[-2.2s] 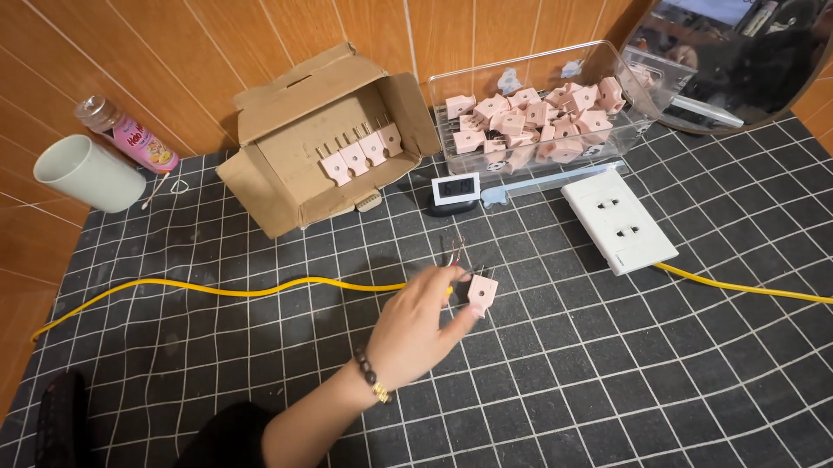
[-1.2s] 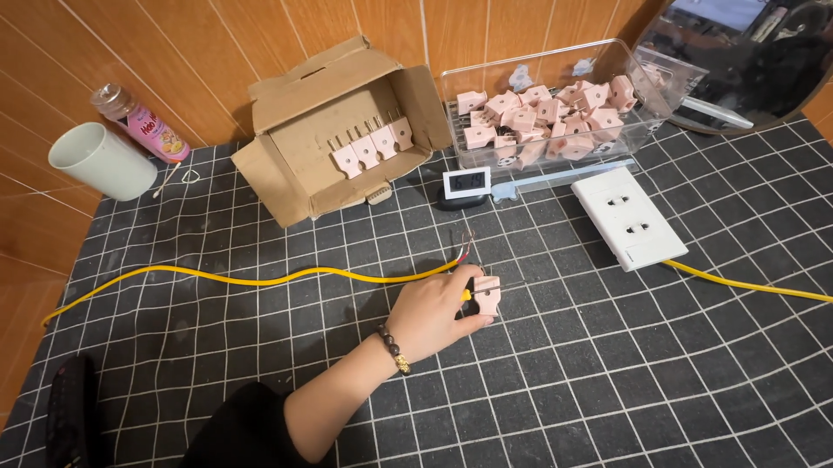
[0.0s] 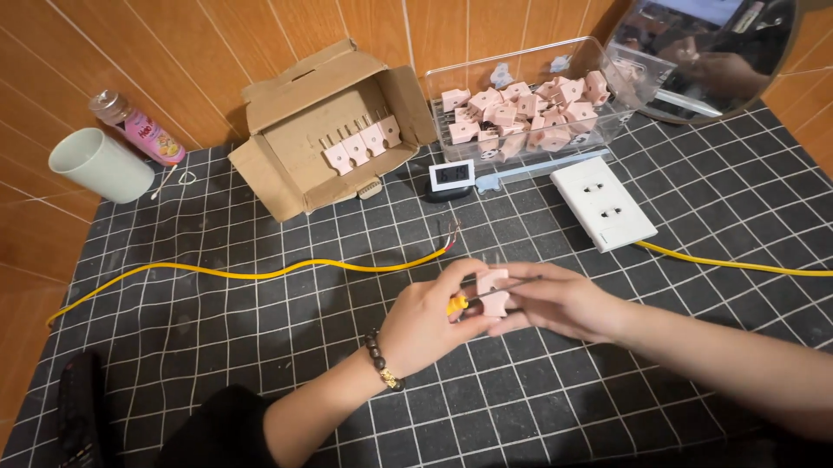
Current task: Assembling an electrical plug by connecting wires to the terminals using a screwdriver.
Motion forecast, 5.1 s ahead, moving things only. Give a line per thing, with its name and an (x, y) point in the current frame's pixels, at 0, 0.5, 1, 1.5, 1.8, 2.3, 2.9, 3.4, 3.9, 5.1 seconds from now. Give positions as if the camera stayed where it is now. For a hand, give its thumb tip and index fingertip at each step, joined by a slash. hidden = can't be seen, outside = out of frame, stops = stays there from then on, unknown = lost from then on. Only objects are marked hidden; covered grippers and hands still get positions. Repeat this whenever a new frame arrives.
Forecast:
yellow and blue screwdriver: (461, 303) (443, 252) (456, 279) (446, 281) (446, 284) (448, 277) (447, 271) (442, 281) (445, 275) (444, 275)
pink plug body: (493, 292) (509, 257) (518, 263) stops
left hand: (490, 319)/(482, 267) (436, 271)/(452, 236) (453, 289)/(455, 269) (437, 284)/(456, 273) (445, 287)/(457, 277) (445, 288)/(453, 261) (438, 276)/(449, 265) (430, 271)/(442, 278) (444, 283)/(450, 263) (445, 281)/(447, 265)
right hand: (507, 282)/(470, 273) (527, 248)/(493, 239) (532, 257)/(501, 244) (533, 251)/(503, 241) (529, 259)/(503, 257) (527, 264)/(515, 237) stops

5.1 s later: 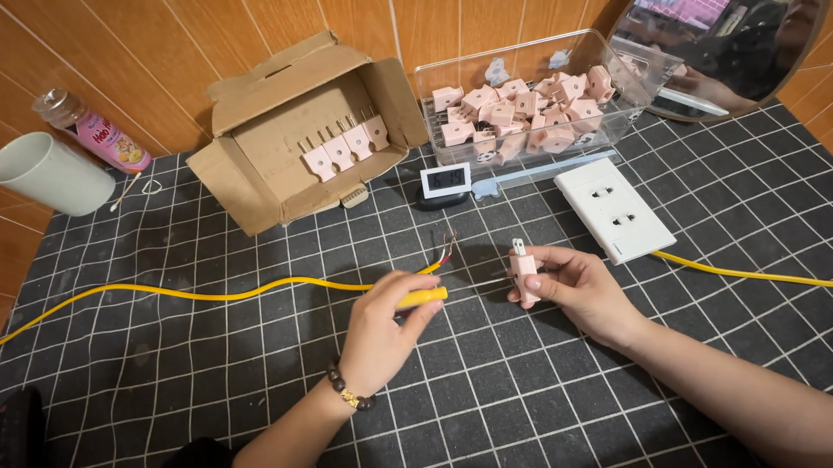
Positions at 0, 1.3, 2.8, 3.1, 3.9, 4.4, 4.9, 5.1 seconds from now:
pink plug body: (525, 277) (523, 275) (527, 274) (527, 273) (509, 329) (506, 340) stops
small metal nut: hidden hidden hidden hidden (523, 277) (523, 277) (514, 249) (514, 249)
left hand: (437, 303)/(439, 284) (433, 298)/(438, 285) (442, 302)/(456, 287) (436, 299)/(452, 286) (427, 291)/(435, 277) stops
right hand: (528, 285)/(512, 254) (522, 282)/(510, 248) (523, 277)/(506, 251) (524, 276)/(505, 250) (512, 347)/(493, 293) (554, 276)/(537, 265) (537, 282)/(518, 261) (540, 277)/(519, 256)

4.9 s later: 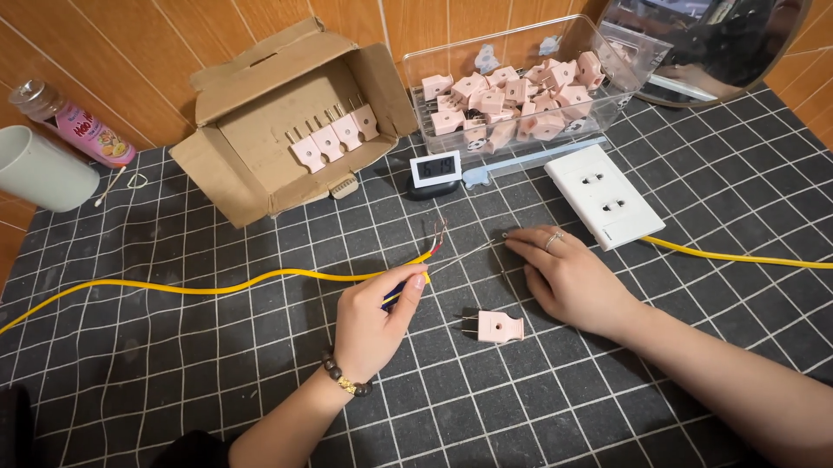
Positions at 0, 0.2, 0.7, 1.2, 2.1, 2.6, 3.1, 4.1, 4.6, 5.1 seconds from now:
pink plug body: (498, 328) (498, 328) (498, 328) (498, 328) (498, 328) (498, 328) (498, 328) (498, 328) (499, 306) (510, 281)
pink plug cover: hidden hidden hidden hidden hidden (507, 290) (531, 241) (510, 257) stops
right hand: (528, 268)/(509, 248) (532, 263)/(511, 242) (511, 281)/(493, 259) (521, 277)/(508, 270) (491, 353)/(486, 298) (502, 309)/(500, 280) (533, 247)/(514, 250) (496, 344)/(497, 302) (510, 313)/(494, 304) (512, 278)/(516, 269)

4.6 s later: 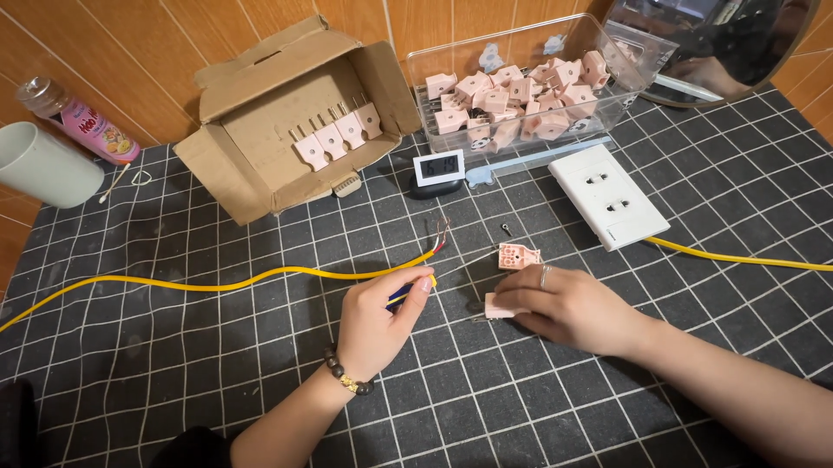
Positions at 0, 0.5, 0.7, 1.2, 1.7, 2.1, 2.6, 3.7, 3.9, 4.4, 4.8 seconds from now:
pink plug body: (502, 306) (514, 281) (516, 284) (520, 293) (520, 293) (521, 298) (522, 298) (532, 267) (533, 267) (531, 268) (524, 256)
pink plug cover: (518, 256) (518, 256) (518, 256) (523, 244) (516, 279) (522, 286) (522, 287) (534, 257) (534, 258) (534, 258) (524, 245)
right hand: (513, 313)/(498, 303) (516, 278)/(519, 268) (517, 271)/(519, 265) (528, 267)/(527, 253) (516, 299)/(513, 264) (518, 308)/(519, 274) (518, 315)/(518, 271) (527, 279)/(538, 247) (526, 279)/(536, 245) (541, 285)/(539, 218) (550, 263)/(554, 191)

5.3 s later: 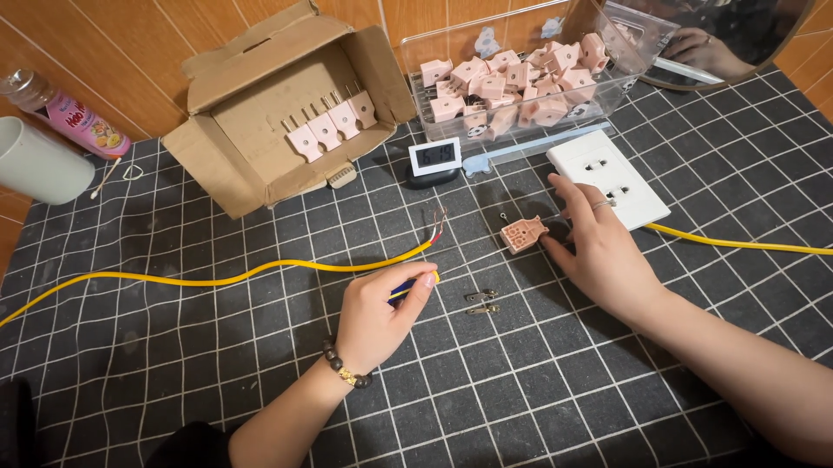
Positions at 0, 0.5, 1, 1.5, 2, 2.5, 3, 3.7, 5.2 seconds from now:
metal plug prong: (480, 295) (480, 295) (494, 289) (506, 284) (538, 245) (534, 249) (550, 244) (533, 245) (538, 244)
left hand: (429, 275)/(437, 266) (427, 273)/(433, 263) (427, 274)/(433, 262) (426, 271)/(434, 262) (434, 282)/(442, 267) (434, 283)/(445, 269) (433, 285)/(445, 272) (429, 289)/(454, 285) (439, 293)/(447, 270)
right hand: (553, 242)/(557, 177) (507, 310)/(493, 302) (528, 299)/(509, 293) (515, 288)/(506, 277) (533, 260)/(534, 241) (541, 247)/(528, 231) (545, 248)/(537, 237) (538, 255)/(526, 252) (544, 254)/(534, 239)

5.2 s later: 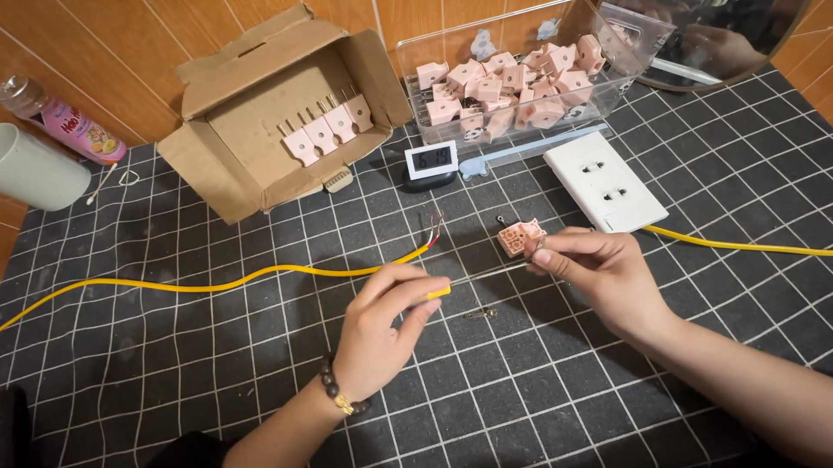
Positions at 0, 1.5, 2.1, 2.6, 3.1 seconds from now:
yellow and blue screwdriver: (440, 291) (424, 288) (442, 368) (448, 384) (439, 358)
metal plug prong: (534, 250) (527, 257) (509, 292) stops
metal plug prong: (480, 312) (480, 312) (480, 312) (497, 329) (515, 292)
left hand: (434, 300)/(442, 276) (413, 283)/(425, 276) (470, 356)/(470, 331) (476, 360)/(485, 323) (461, 333)/(467, 301)
right hand: (540, 259)/(530, 244) (528, 261)/(523, 258) (513, 300)/(504, 286) (500, 327)/(481, 314) (516, 316)/(506, 317)

